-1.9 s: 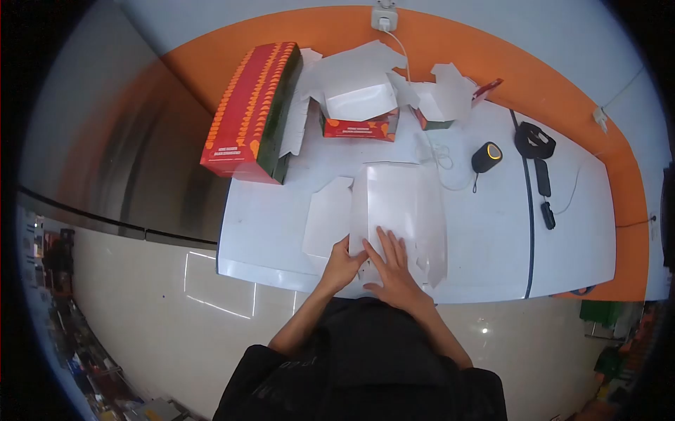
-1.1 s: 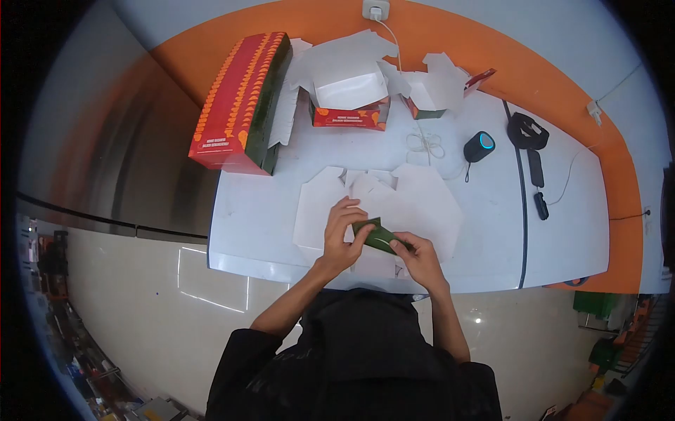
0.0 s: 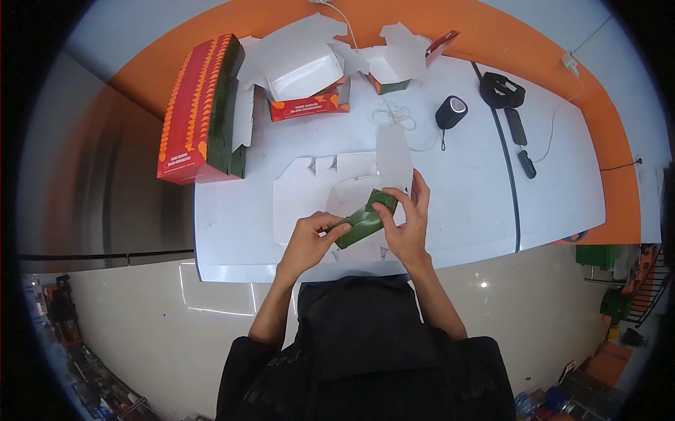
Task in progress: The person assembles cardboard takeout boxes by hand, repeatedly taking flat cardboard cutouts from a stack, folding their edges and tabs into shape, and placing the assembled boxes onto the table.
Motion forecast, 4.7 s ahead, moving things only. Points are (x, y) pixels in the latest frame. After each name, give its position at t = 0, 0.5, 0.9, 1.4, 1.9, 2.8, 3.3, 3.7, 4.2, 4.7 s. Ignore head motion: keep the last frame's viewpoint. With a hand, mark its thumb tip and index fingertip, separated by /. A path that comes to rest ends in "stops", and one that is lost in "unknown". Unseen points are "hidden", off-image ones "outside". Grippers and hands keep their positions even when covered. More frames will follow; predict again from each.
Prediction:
red and green cardboard takeout box: (371, 197) (363, 200) (420, 74) (393, 48) stops
red and green cardboard takeout box: (302, 196) (302, 196) (302, 196) (335, 205) (335, 215) (318, 211) (325, 208) (332, 208) (346, 195) (336, 208)
left hand: (347, 228)/(347, 223) (352, 231)/(350, 220) (355, 259)/(355, 221) (360, 252)/(360, 246) (353, 209)/(353, 209) (345, 243)/(350, 236) (335, 287)/(340, 280) (324, 241)/(309, 226) (341, 235)/(337, 224) (327, 219)/(321, 209)
right hand: (373, 210)/(377, 193) (361, 236)/(356, 211) (410, 111)/(437, 78) (381, 218)/(379, 184) (398, 232)/(404, 210) (370, 241)/(360, 229) (379, 238)/(371, 231) (359, 246)/(356, 238) (363, 245)/(358, 233) (363, 246)/(360, 233)

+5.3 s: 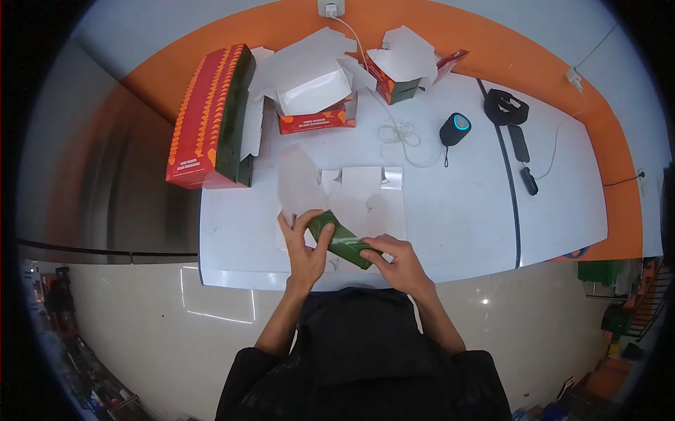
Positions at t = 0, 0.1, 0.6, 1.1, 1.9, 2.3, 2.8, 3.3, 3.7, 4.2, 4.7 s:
red and green cardboard takeout box: (337, 214) (351, 216) (332, 211) (359, 213) (338, 216) (356, 215) (391, 246) (390, 197) (388, 193) (390, 193) (372, 197)
left hand: (326, 227)/(321, 210) (339, 234)/(338, 219) (320, 228)/(322, 220) (345, 238)/(349, 233) (328, 231)/(327, 225) (355, 250)/(357, 233) (367, 273)/(322, 232) (359, 252)/(360, 256) (369, 253)/(371, 226) (384, 238)/(380, 228) (358, 239)/(352, 236)
right hand: (364, 254)/(360, 242) (363, 253)/(359, 240) (366, 250)/(361, 238) (366, 249)/(362, 237) (365, 246)/(363, 241) (366, 248)/(365, 241) (404, 268)/(391, 229) (384, 262)/(371, 239) (397, 246)/(389, 238) (397, 236)/(391, 230) (431, 231)/(427, 214)

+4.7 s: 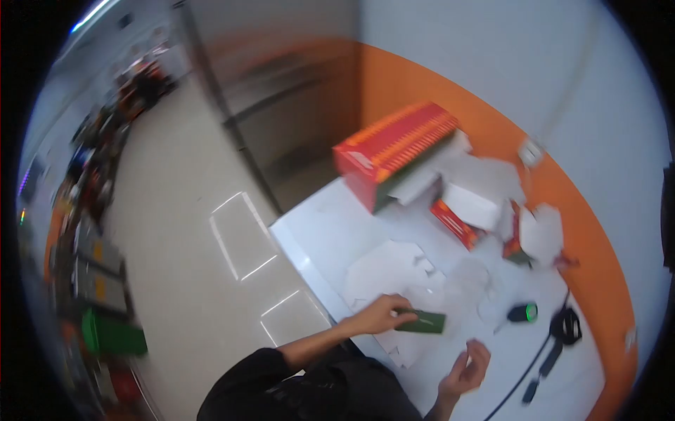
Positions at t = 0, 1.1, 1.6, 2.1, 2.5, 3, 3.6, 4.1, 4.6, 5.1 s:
red and green cardboard takeout box: (438, 305) (401, 323) (544, 242) (536, 227) stops
red and green cardboard takeout box: (385, 276) (385, 276) (385, 276) (398, 295) (398, 298) (401, 296) (404, 299) stops
left hand: (414, 320)/(410, 314) (410, 346)/(409, 341) (402, 343)/(423, 317) (391, 343)/(395, 340) (389, 341)/(397, 337) (399, 334)/(398, 329) (407, 313)/(408, 312) (423, 332)/(426, 329) (426, 340)/(427, 338) (388, 347)/(394, 346)
right hand: (458, 357)/(469, 345) (413, 353)/(426, 335) (539, 277)/(573, 262) (461, 317)/(479, 298) (393, 366)/(412, 343) (400, 354)/(412, 341) (440, 344)/(448, 340) (436, 340)/(444, 332) (436, 345)/(439, 338) (434, 341)/(436, 336)

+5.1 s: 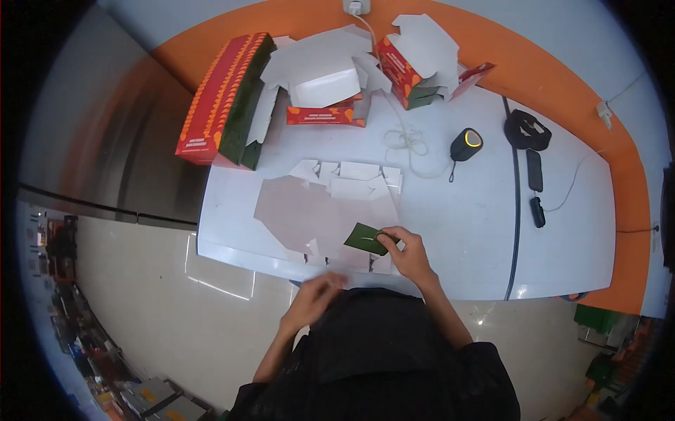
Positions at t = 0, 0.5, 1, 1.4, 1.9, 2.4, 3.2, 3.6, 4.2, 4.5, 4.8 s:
red and green cardboard takeout box: (337, 219) (352, 218) (368, 206) (390, 210) (370, 213) (368, 224) (367, 230) (350, 231) (361, 215) (357, 223) (391, 188)
left hand: (334, 280)/(341, 275) (344, 232)/(339, 222) (361, 273)/(359, 243) (357, 259)/(338, 233) (348, 267)/(340, 243) (357, 258)/(352, 250) (353, 258)/(340, 255) (347, 265)/(342, 262) (343, 258)/(343, 256) (350, 263)/(347, 258) (365, 255)/(345, 217)
right hand: (380, 240)/(380, 233) (367, 247)/(369, 238) (368, 250)/(370, 242) (370, 266)/(365, 217) (386, 259)/(374, 252) (377, 250)/(375, 245) (374, 262)/(372, 256) (377, 256)/(372, 241) (380, 234)/(381, 227) (365, 258)/(361, 244) (392, 241)/(405, 213)

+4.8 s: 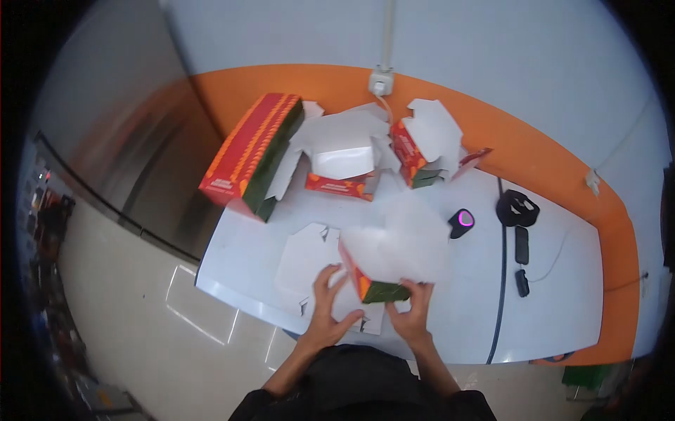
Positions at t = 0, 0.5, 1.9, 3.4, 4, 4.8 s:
red and green cardboard takeout box: (390, 258) (431, 150) stops
red and green cardboard takeout box: (308, 263) (308, 263) (340, 282) (370, 266) (370, 287) (385, 282)
left hand: (365, 310)/(353, 277) (348, 331)/(355, 315) (350, 303)/(355, 298) (366, 318)/(371, 297) (353, 314)/(351, 303) (356, 305)/(354, 295)
right hand: (386, 303)/(400, 279) (452, 184)/(466, 172) (378, 299)/(383, 288) (371, 312)/(372, 297) (354, 335)/(350, 296) (376, 308)/(375, 305)

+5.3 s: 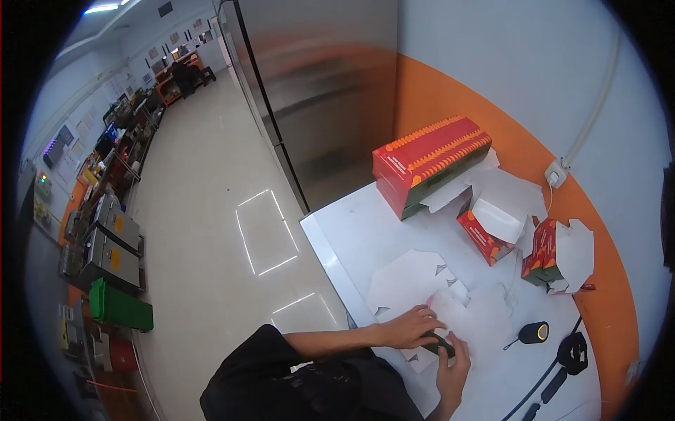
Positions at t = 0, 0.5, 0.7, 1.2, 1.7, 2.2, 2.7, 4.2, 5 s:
red and green cardboard takeout box: (464, 321) (446, 324) (461, 323) (451, 323) (570, 258) (563, 257) stops
red and green cardboard takeout box: (406, 282) (406, 282) (406, 282) (406, 282) (406, 282) (415, 307) (422, 309) (436, 314) (471, 322)
left hand: (434, 341)/(436, 335) (425, 337)/(424, 332) (427, 336)/(426, 332) (444, 342)/(458, 320) (399, 351)/(413, 347) (413, 344)/(414, 342) (434, 325)/(438, 321) (434, 322)/(444, 311) (430, 363)/(457, 322)
right hand: (445, 349)/(449, 339) (443, 343)/(449, 333) (452, 341)/(459, 333) (433, 349)/(454, 334) (573, 286)/(588, 280) (402, 374)/(428, 349) (450, 349)/(462, 347) (438, 341)/(441, 335) (456, 346)/(464, 334)

